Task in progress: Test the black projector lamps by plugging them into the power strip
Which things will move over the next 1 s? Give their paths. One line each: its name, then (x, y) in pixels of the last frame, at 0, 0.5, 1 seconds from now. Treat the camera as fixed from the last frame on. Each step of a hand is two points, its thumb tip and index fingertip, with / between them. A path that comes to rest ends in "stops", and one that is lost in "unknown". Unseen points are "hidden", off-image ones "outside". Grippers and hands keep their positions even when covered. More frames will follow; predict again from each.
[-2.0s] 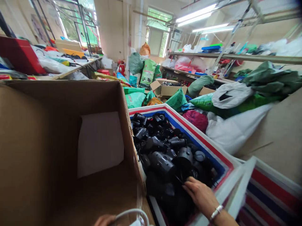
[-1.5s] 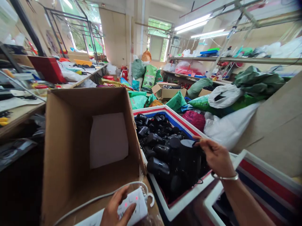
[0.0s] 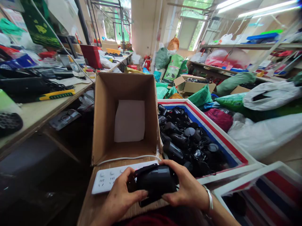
black projector lamp: (155, 181) (153, 173) (154, 166)
left hand: (144, 190)/(139, 179) (143, 179)/(139, 170) (141, 175)/(134, 167)
right hand: (165, 195)/(158, 164) (164, 179)/(164, 153) unknown

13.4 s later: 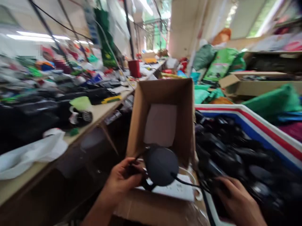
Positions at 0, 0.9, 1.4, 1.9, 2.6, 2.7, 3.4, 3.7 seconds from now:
black projector lamp: (160, 164) (144, 160) (147, 155) (151, 151) (156, 156) (158, 156) (167, 163) (178, 168)
left hand: (145, 175)/(141, 164) (137, 168)/(134, 161) (140, 159)/(140, 152) (146, 155)/(144, 148) (151, 166)/(147, 158) (151, 167)/(147, 158) (160, 175)/(158, 167) (166, 187)/(170, 174)
right hand: (217, 189)/(217, 186) (182, 182)/(184, 185) (181, 186)/(179, 189) (183, 188)/(179, 188) (179, 187)/(180, 188) (179, 187)/(180, 188) (185, 180)/(186, 176) (189, 185)/(188, 173)

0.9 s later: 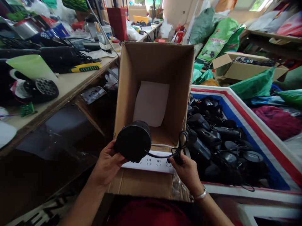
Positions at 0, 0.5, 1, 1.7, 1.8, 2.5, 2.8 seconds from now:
black projector lamp: (134, 141) (137, 135) (142, 131) (147, 136) (149, 137) (158, 142) (170, 147)
left hand: (126, 152)/(122, 143) (129, 142)/(129, 133) (136, 137)/(134, 129) (142, 148)/(137, 139) (142, 149)/(137, 140) (151, 155)/(149, 147) (157, 165)/(162, 154)
right hand: (171, 158)/(172, 159) (169, 161)/(167, 162) (171, 162)/(167, 162) (169, 162)/(169, 163) (168, 162)/(169, 163) (175, 156)/(175, 152) (180, 161)/(178, 150)

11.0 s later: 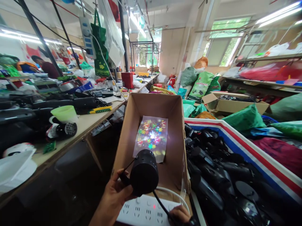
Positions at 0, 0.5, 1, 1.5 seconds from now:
black projector lamp: (144, 171) (146, 176) (152, 177) (171, 202)
left hand: (134, 183)/(125, 172) (134, 187)/(126, 176) (138, 191)/(133, 180) (151, 224)/(161, 216)

